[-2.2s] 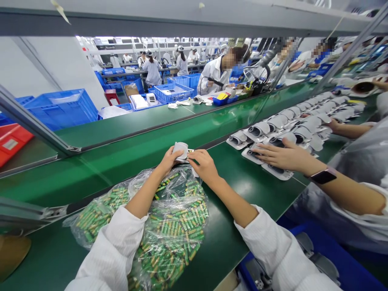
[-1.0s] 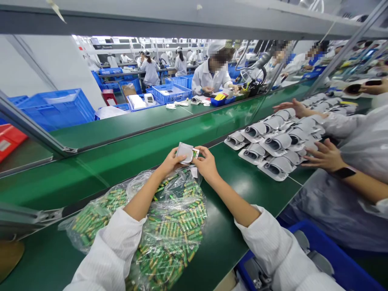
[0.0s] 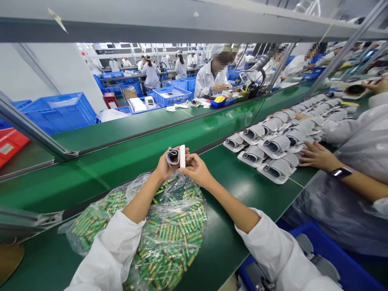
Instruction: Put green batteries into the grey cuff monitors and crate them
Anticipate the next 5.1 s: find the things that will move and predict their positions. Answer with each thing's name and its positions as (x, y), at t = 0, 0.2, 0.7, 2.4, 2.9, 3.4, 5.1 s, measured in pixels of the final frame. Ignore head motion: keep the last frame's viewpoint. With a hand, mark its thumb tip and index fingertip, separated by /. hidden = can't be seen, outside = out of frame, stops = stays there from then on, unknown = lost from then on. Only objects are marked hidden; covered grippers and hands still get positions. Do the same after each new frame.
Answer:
grey cuff monitor: (176, 157) (176, 159) (194, 146) (192, 155) (190, 155) (192, 153) (210, 149)
left hand: (172, 145)/(183, 148) (175, 146)/(184, 151) (186, 155)/(183, 153) (195, 164)/(183, 154) (194, 164)/(183, 153) (191, 164)/(183, 153) (186, 155)/(182, 156)
right hand: (179, 169)/(188, 162) (177, 175)/(188, 162) (198, 151)/(200, 148) (195, 158)/(202, 145) unknown

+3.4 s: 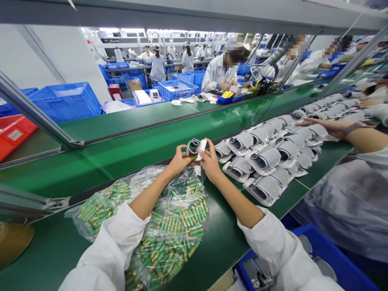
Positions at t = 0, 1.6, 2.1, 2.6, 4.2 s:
grey cuff monitor: (196, 148) (216, 145) (227, 147) (240, 150) (218, 145)
green battery: hidden (192, 149) (195, 153) (198, 158) (200, 164)
left hand: (195, 159)/(187, 148) (191, 150)/(186, 151) unknown

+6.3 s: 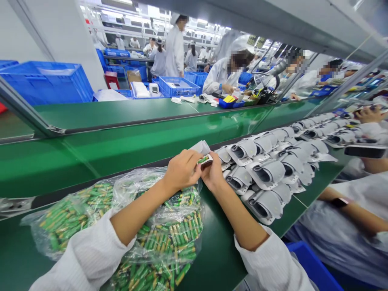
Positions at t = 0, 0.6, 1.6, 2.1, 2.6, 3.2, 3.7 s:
grey cuff monitor: (202, 153) (198, 164) (201, 151) (204, 150) (201, 154) (201, 154) (194, 156)
green battery: (203, 159) (198, 167) hidden hidden hidden hidden hidden
left hand: (198, 166)/(201, 160) (201, 182)/(201, 161) (196, 163)/(198, 157) (192, 164)/(197, 158) (188, 170)/(195, 163) (193, 172)/(198, 161) (190, 172)/(192, 163)
right hand: (209, 151)/(204, 154) (199, 155)/(194, 160) (206, 154)/(201, 153) (206, 158)/(214, 150) (197, 164)/(212, 156) (198, 163)/(208, 158) (194, 164)/(199, 161)

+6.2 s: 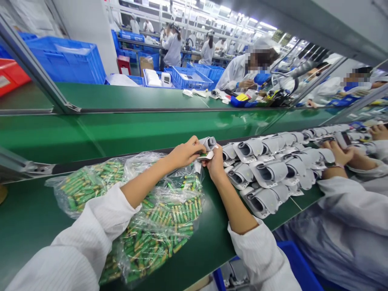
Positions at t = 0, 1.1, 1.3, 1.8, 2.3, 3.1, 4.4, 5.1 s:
grey cuff monitor: (207, 148) (233, 140) (225, 142) (217, 143) (216, 143) (209, 145) (194, 143) (195, 143)
green battery: hidden (202, 140) (204, 141) (204, 143) (206, 147) (205, 154) (192, 150) hidden
left hand: (198, 155)/(203, 154) (210, 142)/(206, 139) (208, 136)/(204, 133) (207, 143)/(205, 139) (209, 149)/(206, 148) (206, 151)/(204, 151) (189, 147)/(196, 143) (196, 147)/(196, 144)
right hand: (214, 145)/(214, 144) (241, 148)/(235, 140) (233, 147)/(228, 141) (225, 148)/(222, 141) (224, 149)/(222, 140) (219, 144)/(212, 141) (199, 151)/(197, 148) (195, 151)/(193, 149)

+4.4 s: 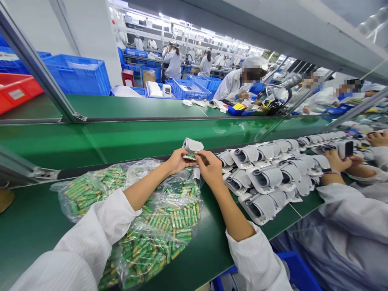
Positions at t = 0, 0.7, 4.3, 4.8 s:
left hand: (188, 153)/(194, 150) (194, 153)/(195, 151) (200, 171)/(203, 163) (189, 158)/(192, 158)

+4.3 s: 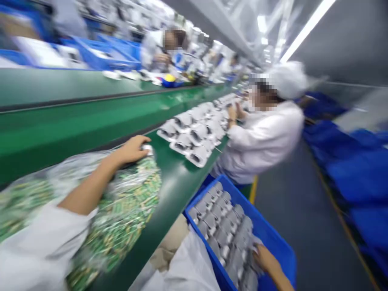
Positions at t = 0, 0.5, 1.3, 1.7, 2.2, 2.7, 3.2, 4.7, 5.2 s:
grey cuff monitor: (168, 130) (168, 130) (168, 130) (164, 134) (126, 133) (128, 132) stops
green battery: hidden hidden hidden hidden hidden (145, 136) (136, 139) (135, 142) (134, 144)
left hand: (146, 150)/(148, 142) (131, 142)/(135, 141) (134, 137)/(135, 136) (166, 141)/(157, 134) (135, 140)/(123, 131) (129, 145)/(125, 130) stops

